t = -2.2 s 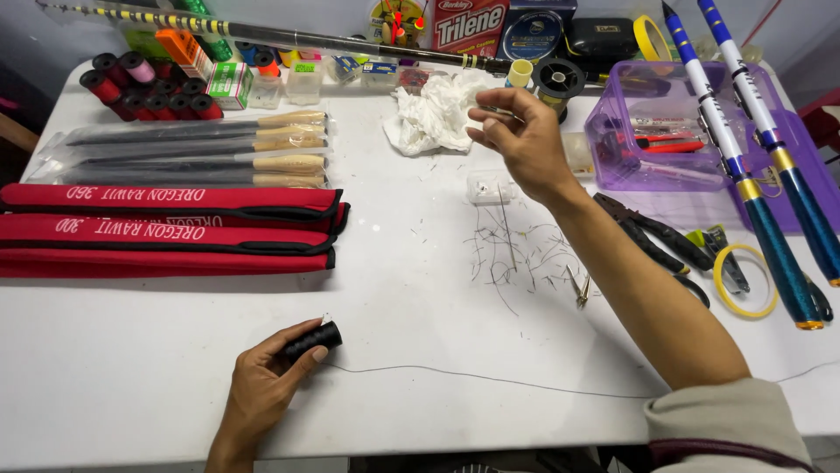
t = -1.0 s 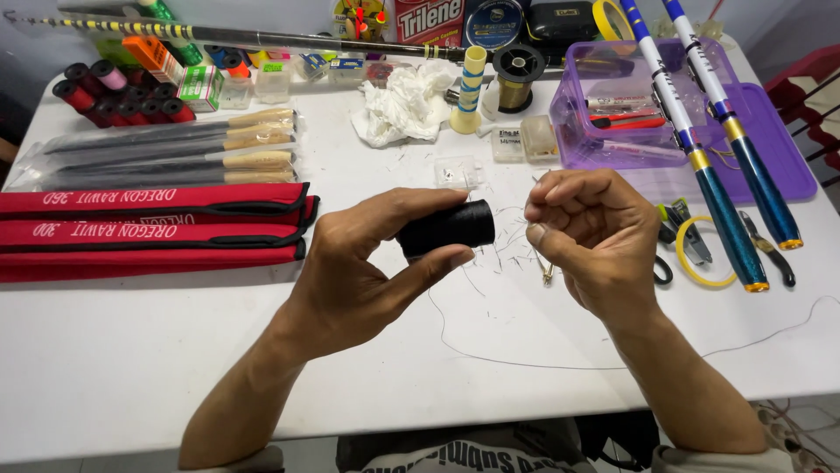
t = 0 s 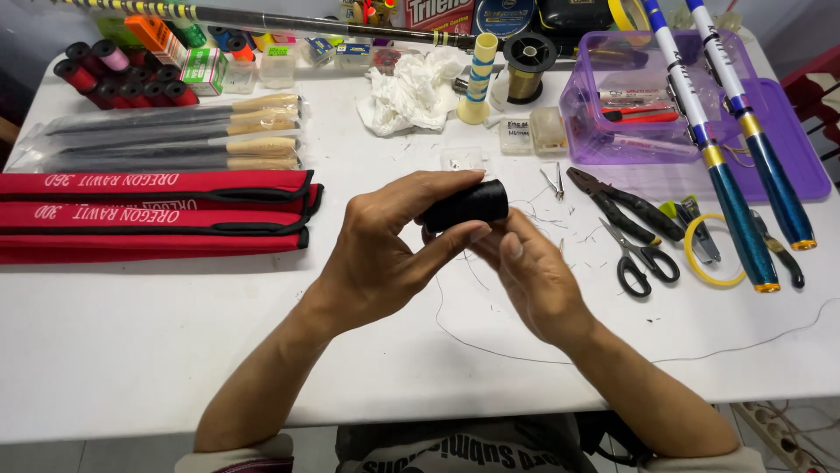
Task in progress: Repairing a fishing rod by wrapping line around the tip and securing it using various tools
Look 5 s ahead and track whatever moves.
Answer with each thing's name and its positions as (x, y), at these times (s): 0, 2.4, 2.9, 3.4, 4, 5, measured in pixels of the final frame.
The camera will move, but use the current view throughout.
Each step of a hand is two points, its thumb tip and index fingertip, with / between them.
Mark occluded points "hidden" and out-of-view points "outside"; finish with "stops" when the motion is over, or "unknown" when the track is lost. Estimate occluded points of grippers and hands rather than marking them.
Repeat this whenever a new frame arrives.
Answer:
black thread spool: (466, 206) (163, 336) (104, 340) (271, 333) (419, 282) (277, 291)
length of black thread: (558, 363) hidden hidden (616, 328) (667, 329) (673, 330)
left hand: (479, 228)/(478, 175) (157, 347)/(161, 313) (88, 357)/(97, 317) (275, 351)/(278, 304) (432, 301)/(436, 265) (280, 296)/(274, 275)

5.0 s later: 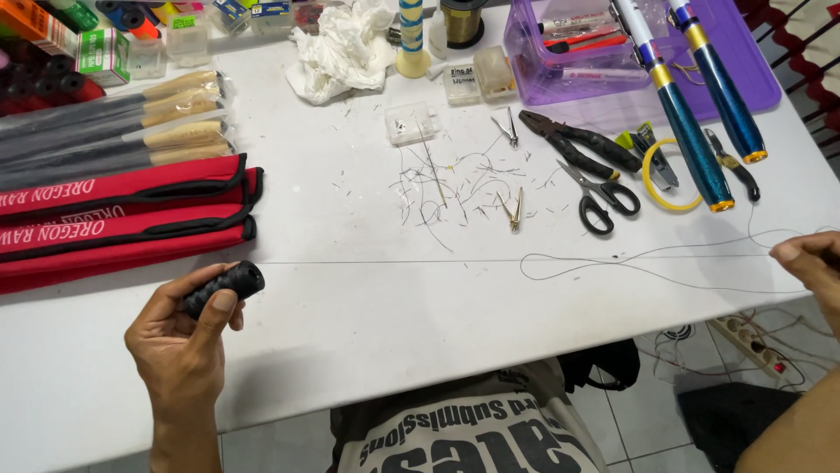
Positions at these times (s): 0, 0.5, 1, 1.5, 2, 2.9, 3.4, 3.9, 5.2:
black thread spool: (223, 288) (250, 287) (257, 285) (246, 280) (264, 250) (282, 218) (295, 164) hidden (270, 104)
black-handled scissors: (597, 196) (597, 196) (597, 196) (596, 196) (548, 230) (363, 305) (485, 303) (586, 192) (559, 184)
length of black thread: (643, 259) (643, 259) (570, 253) stops
left hand: (226, 293)/(217, 271) (212, 283)/(251, 256) (266, 285)/(252, 267) (260, 280)/(243, 261) (280, 249)/(269, 227) (317, 218)/(294, 186) (320, 175)/(288, 150) (308, 122)/(292, 94) (355, 220)/(350, 215)
right hand: (779, 247)/(782, 249) (770, 227)/(781, 232) (648, 235)/(654, 223) (598, 214)/(609, 179) (559, 254)/(549, 206) (385, 305)/(345, 311) (493, 326)/(462, 257) (592, 216)/(587, 175) (408, 272)/(398, 258)

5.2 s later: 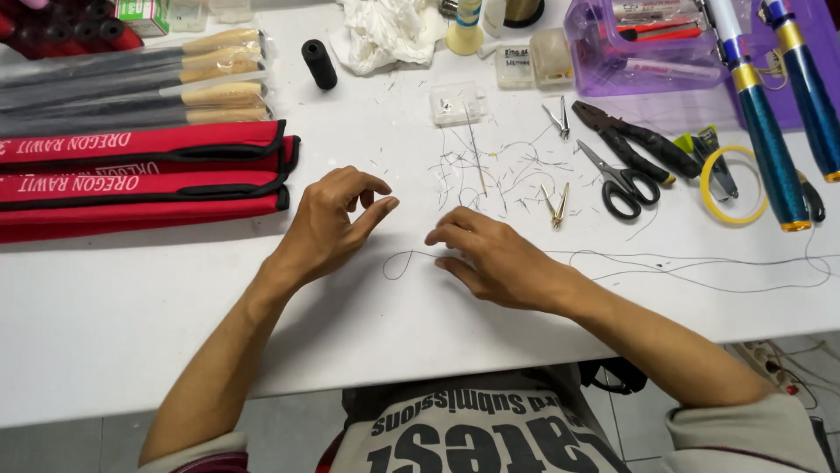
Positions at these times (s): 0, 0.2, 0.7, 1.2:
length of black thread: (630, 259) (630, 259) (621, 263) (647, 263)
left hand: (393, 198)/(388, 193) (388, 204)/(384, 200) (393, 203)/(395, 202) (455, 214)/(461, 223)
right hand: (443, 258)/(434, 243) (416, 256)/(406, 237) (426, 234)/(417, 212) (468, 197)/(478, 178)

